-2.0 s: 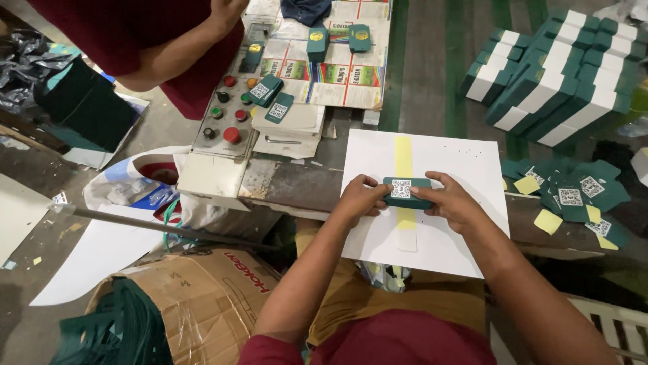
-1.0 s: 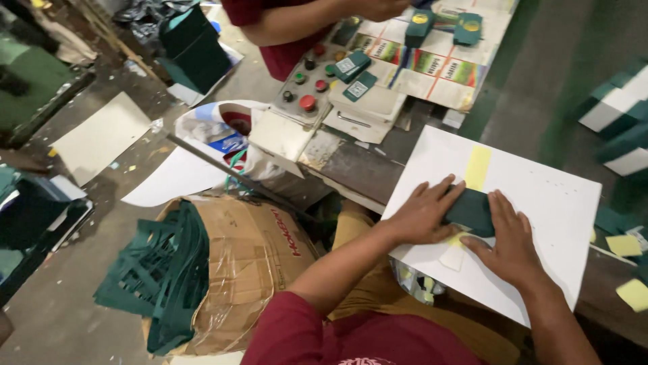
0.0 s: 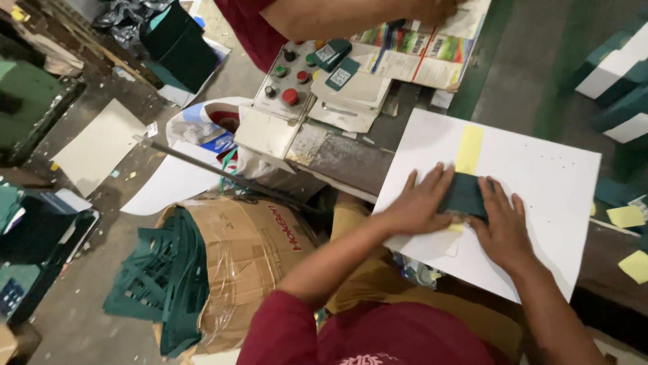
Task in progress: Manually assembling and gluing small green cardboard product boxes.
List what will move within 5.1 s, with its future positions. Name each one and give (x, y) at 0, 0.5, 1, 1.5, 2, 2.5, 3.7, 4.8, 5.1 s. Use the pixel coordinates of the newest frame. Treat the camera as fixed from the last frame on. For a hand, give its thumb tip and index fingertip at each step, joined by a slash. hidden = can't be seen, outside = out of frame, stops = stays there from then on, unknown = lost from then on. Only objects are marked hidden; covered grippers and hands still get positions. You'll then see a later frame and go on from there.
left hand: (452, 216)/(448, 161) (424, 203)/(413, 163) (376, 232)/(341, 206) (370, 211)/(343, 190) (366, 211)/(346, 194) (367, 215)/(348, 197) (365, 211)/(348, 196) (369, 211)/(350, 209) (339, 260)/(345, 257)

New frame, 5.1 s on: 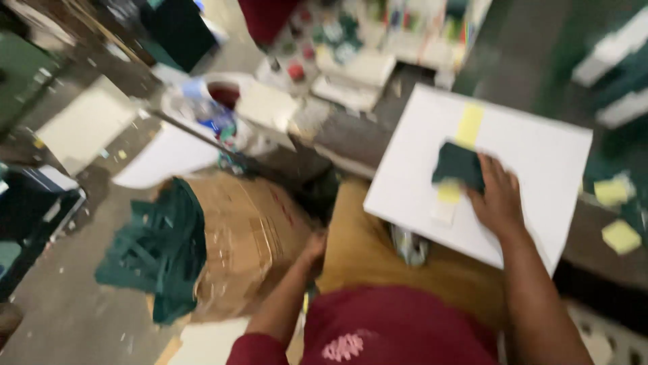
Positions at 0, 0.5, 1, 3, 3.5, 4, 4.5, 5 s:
stack of green QR-code cards: (459, 167) (461, 165) (460, 165) hidden hidden (462, 174) (456, 152) (458, 150)
left hand: (336, 229)/(341, 227) (355, 294)/(354, 286) (332, 273)/(333, 267) unknown

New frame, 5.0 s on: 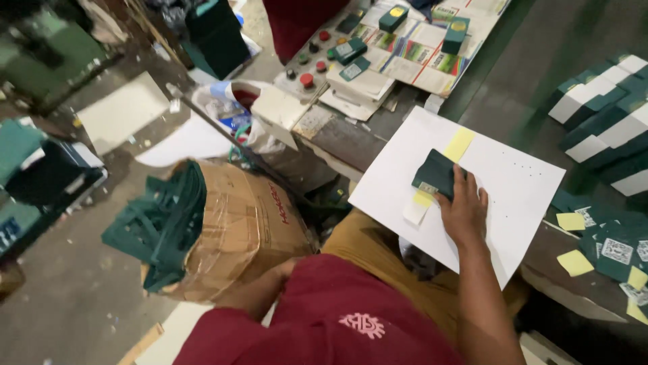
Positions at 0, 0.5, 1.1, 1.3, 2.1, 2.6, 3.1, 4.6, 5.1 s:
stack of green QR-code cards: (436, 174) (438, 176) (440, 174) (440, 176) (438, 180) (442, 184) (453, 190) (440, 178) (450, 178)
left hand: (309, 295)/(312, 291) (292, 255)/(294, 252) outside/(389, 358) outside (237, 241)/(258, 237) (291, 192)/(318, 184) (382, 149)/(388, 139) (420, 188)/(438, 152) (430, 192)/(442, 151)
right hand: (438, 194)/(459, 166) (436, 196)/(456, 167) (439, 195)/(461, 167) (438, 195)/(460, 168) (438, 197)/(459, 171) (442, 207)/(463, 178) (453, 212)/(475, 183) (437, 203)/(459, 174) (451, 202)/(467, 170)

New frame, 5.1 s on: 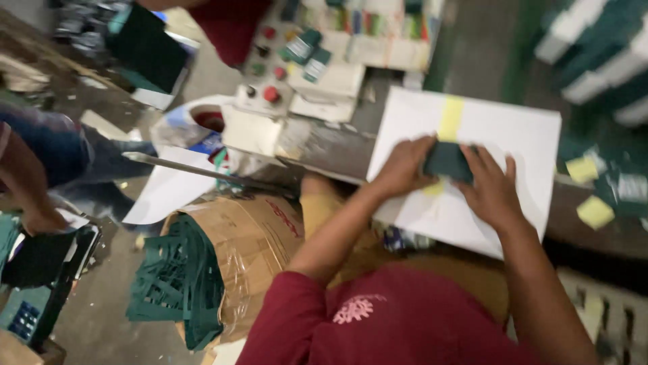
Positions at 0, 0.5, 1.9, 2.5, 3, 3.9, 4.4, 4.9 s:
stack of green QR-code cards: (450, 162) (445, 168) (445, 169) (444, 167) (449, 166) (490, 193) (450, 192) (446, 178)
yellow and white paper strip: (449, 132) (449, 132) (449, 132) (449, 132) (449, 132) (449, 157) stops
left hand: (433, 182)/(434, 137) (431, 189)/(420, 146) (433, 194)/(416, 149) (429, 186)/(418, 149) (428, 188)/(422, 145) (434, 207)/(433, 183) (432, 184)/(417, 164) (428, 199)/(428, 152)
right hand: (456, 185)/(465, 148) (446, 193)/(469, 152) (445, 190)/(474, 150) (444, 189)/(473, 151) (455, 194)/(482, 152) (506, 202)/(501, 190) (466, 196)/(461, 185) (447, 204)/(465, 165)

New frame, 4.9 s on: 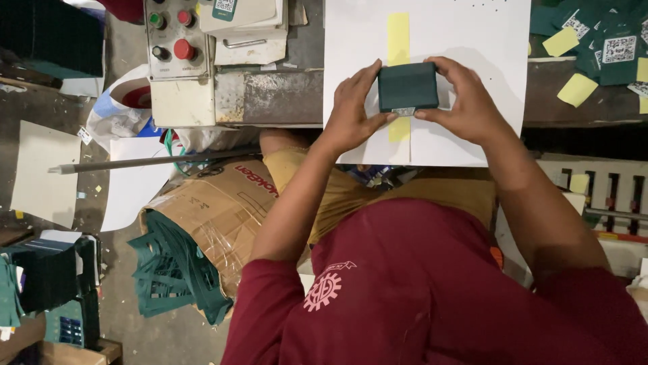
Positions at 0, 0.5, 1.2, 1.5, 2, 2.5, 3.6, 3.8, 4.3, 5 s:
yellow and white paper strip: (399, 56) (399, 56) (399, 56) (399, 56) (399, 56) (399, 56) (388, 63) (380, 73) (372, 88) (380, 82)
left hand: (395, 118)/(379, 60) (388, 117)/(374, 68) (394, 92)/(360, 75) (393, 88)/(359, 73) (393, 87)/(360, 73) (397, 88)/(362, 73) (389, 105)/(392, 85) (389, 112)/(389, 93) (392, 108)/(389, 93) (387, 111)/(384, 92)
right hand: (416, 119)/(428, 62) (412, 119)/(430, 61) (415, 90)/(424, 91) (414, 86)/(423, 91) (414, 85)/(423, 87) (410, 87)/(425, 91) (402, 40)/(410, 44) (408, 59)/(413, 59) (417, 97)/(400, 85) (408, 102)/(400, 99)

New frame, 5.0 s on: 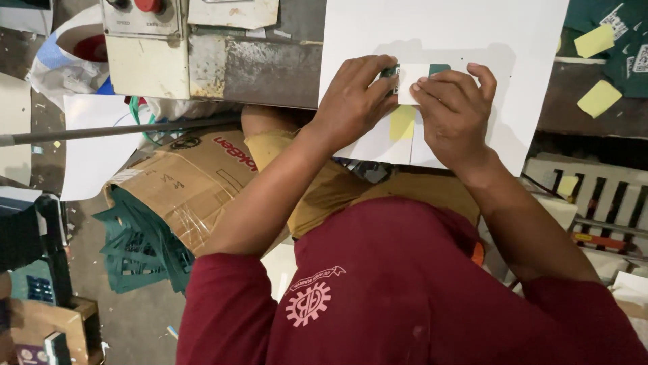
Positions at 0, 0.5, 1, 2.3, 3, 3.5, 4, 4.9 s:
stack of green QR-code cards: (416, 82) (411, 77) (408, 76) (408, 75) (415, 63) (420, 86) (418, 67) (407, 83)
yellow and white paper strip: (412, 85) (408, 82) (402, 81) (404, 80) (410, 67) (417, 88) (417, 68) (401, 86)
left hand: (395, 102)/(394, 80) (388, 101)/(399, 73) (393, 97)/(390, 75) (396, 102)/(395, 77) (402, 94)/(400, 65) (408, 108)/(409, 83) (405, 92)/(406, 66) (394, 106)/(396, 79)
right hand: (419, 95)/(412, 90) (414, 105)/(410, 83) (408, 101)/(406, 88) (411, 93)/(410, 81) (417, 86)/(417, 74) (437, 124)/(432, 111) (397, 177)/(398, 148) (400, 161)/(399, 147)

